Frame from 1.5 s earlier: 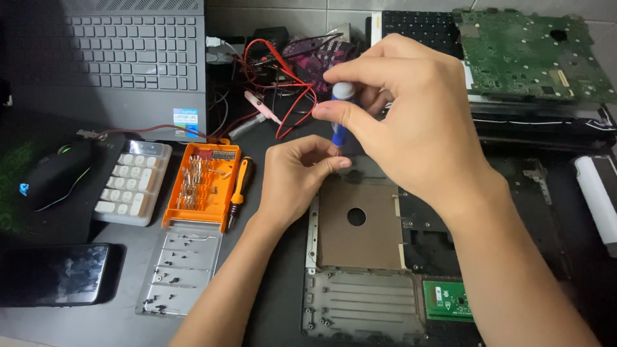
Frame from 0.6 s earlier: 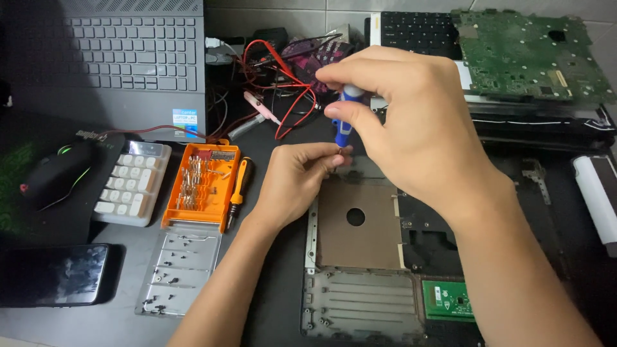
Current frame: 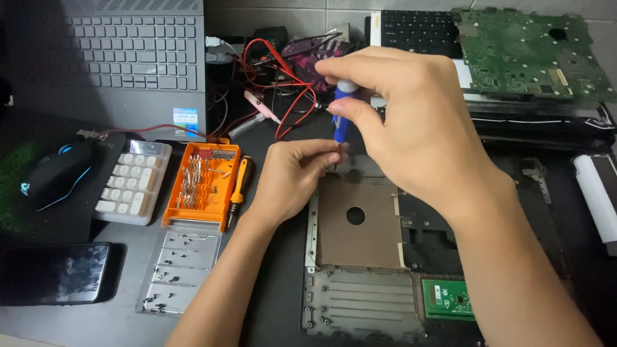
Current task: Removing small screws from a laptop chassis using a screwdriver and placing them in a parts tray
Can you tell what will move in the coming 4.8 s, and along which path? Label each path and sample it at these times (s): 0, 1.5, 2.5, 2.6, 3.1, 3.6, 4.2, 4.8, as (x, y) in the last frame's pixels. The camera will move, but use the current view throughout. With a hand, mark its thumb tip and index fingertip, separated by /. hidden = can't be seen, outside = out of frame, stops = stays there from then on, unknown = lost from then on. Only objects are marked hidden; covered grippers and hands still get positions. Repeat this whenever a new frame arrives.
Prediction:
blue and grey screwdriver: (341, 123) (332, 120) (305, 111) (301, 113) (309, 106) (326, 113) (326, 118) (325, 119)
left hand: (337, 155)/(347, 147) (344, 157)/(337, 158) (344, 149)/(334, 146) (346, 147)/(336, 144) (325, 138)/(330, 132) (320, 146)/(334, 151) (322, 147)/(336, 152) (328, 152)/(332, 147)
right hand: (334, 102)/(320, 67) (358, 75)/(328, 56) (340, 171)/(344, 168) (341, 169)/(344, 168) (376, 163)/(376, 165) (322, 88)/(313, 50) (314, 96)/(313, 69) (338, 93)/(301, 69)

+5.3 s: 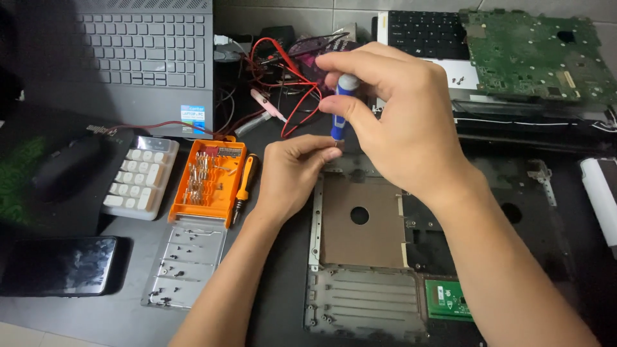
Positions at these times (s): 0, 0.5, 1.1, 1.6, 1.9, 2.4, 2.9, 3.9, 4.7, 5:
blue and grey screwdriver: (339, 120) (338, 120) (334, 119) (332, 119) (336, 118) (337, 117) (336, 115) (301, 100) (305, 99) (308, 95)
left hand: (338, 151)/(339, 145) (340, 151)/(337, 147) (339, 152)/(333, 149) (344, 153)/(334, 151) (334, 150)/(334, 146) (330, 150)/(339, 148) (330, 149)/(340, 144) (330, 141)/(327, 147) (326, 139)/(328, 144) (319, 141)/(320, 147)
right hand: (323, 101)/(317, 66) (318, 98)/(319, 59) (320, 100)/(318, 71) (322, 97)/(317, 66) (324, 94)/(318, 56) (331, 95)/(318, 50) (346, 84)/(320, 58) (339, 171)/(337, 163) (380, 173)/(383, 174) (340, 110)/(340, 93)

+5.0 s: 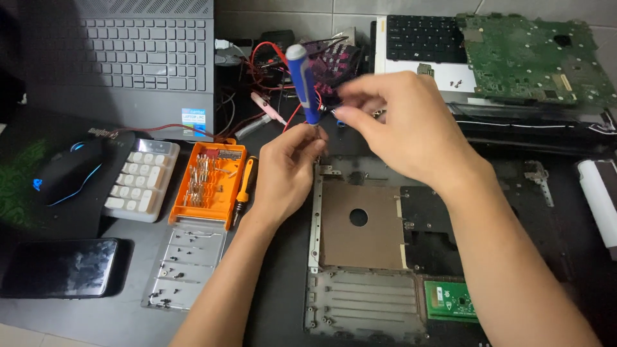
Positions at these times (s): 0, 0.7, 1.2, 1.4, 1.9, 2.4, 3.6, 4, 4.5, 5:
blue and grey screwdriver: (308, 98) (324, 115) (327, 121) (328, 121) (323, 123) (329, 120) (326, 115) (323, 121) (333, 127) (322, 112)
left hand: (318, 143)/(320, 149) (319, 147)/(326, 159) (319, 149)/(324, 163) (320, 148)/(332, 157) (322, 152)/(329, 151) (330, 154)/(329, 149) (324, 152)/(333, 148) (337, 157)/(323, 156) (339, 156)/(328, 157) (327, 151)/(331, 146)
right hand: (339, 113)/(339, 96) (323, 97)/(312, 54) (311, 99)/(314, 70) (321, 94)/(314, 71) (326, 101)/(299, 75) (322, 100)/(308, 65) (329, 91)/(312, 55) (316, 100)/(304, 66) (312, 106)/(306, 56) (337, 93)/(314, 46)

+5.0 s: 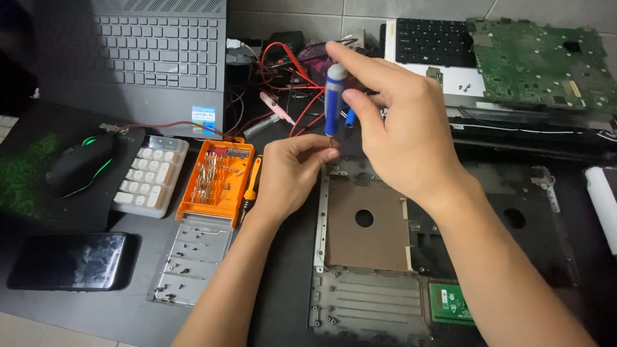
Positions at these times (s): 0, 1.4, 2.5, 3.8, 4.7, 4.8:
blue and grey screwdriver: (333, 112) (304, 111) (337, 113) (336, 124) stops
left hand: (336, 151)/(339, 147) (339, 142)/(333, 141) (329, 148)/(339, 157) (337, 156)/(338, 152) (345, 158)/(333, 160) (349, 161)/(329, 160)
right hand: (349, 93)/(329, 46) (387, 170)/(388, 171) (342, 91)/(338, 57) (327, 99)/(322, 63) (320, 106)/(320, 70) (324, 106)/(318, 76)

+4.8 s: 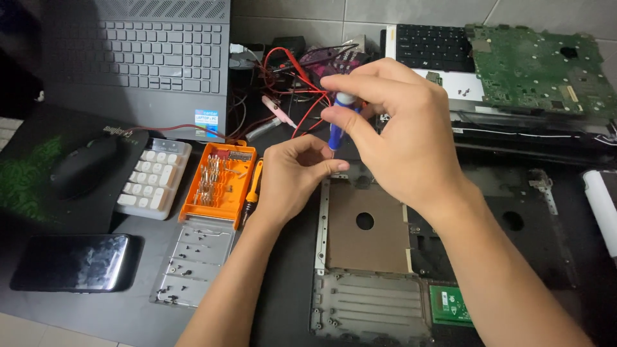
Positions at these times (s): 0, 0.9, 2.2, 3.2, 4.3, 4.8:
blue and grey screwdriver: (336, 132) (343, 126) (351, 140) (301, 111) (315, 135) (343, 125)
left hand: (350, 164)/(331, 163) (338, 158)/(346, 157) (348, 167)/(340, 164) (343, 150)/(333, 150) (357, 158)/(356, 165) (371, 152)/(370, 159)
right hand: (326, 110)/(321, 82) (338, 106)/(332, 58) (322, 111)/(330, 76) (342, 186)/(343, 168) (403, 151)/(391, 163) (406, 152)/(394, 166)

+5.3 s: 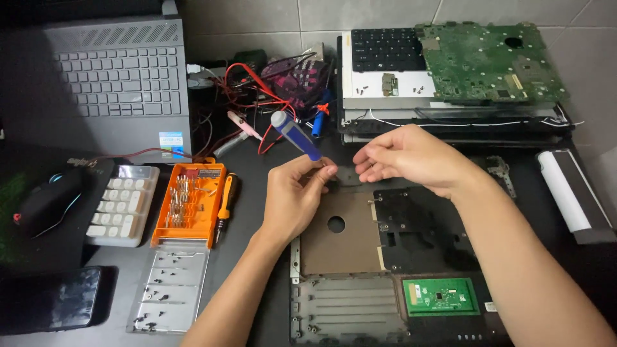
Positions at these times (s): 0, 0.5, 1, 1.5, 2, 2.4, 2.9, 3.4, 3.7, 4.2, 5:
blue and grey screwdriver: (304, 145) (306, 140) (312, 131) (318, 136) (326, 133) (331, 125) (339, 134) (346, 129) (341, 130) (298, 147) (280, 151)
left hand: (333, 166)/(335, 172) (339, 160)/(341, 168) (353, 148)/(354, 160) (344, 159)/(344, 167) (351, 155)/(353, 163) (362, 146)/(365, 155) (359, 155)/(359, 164) (368, 149)/(369, 159) (366, 148)/(368, 158) (328, 163)/(334, 169) (315, 164)/(320, 165)
right hand: (366, 150)/(356, 161) (358, 182)/(351, 162) (361, 178)/(351, 167) (371, 162)/(363, 158) (366, 179)/(360, 159) (369, 175)/(359, 163) (377, 172)/(370, 157) (371, 186)/(360, 160) (365, 177)/(355, 165) (373, 162)/(361, 164) (362, 175)/(350, 166)

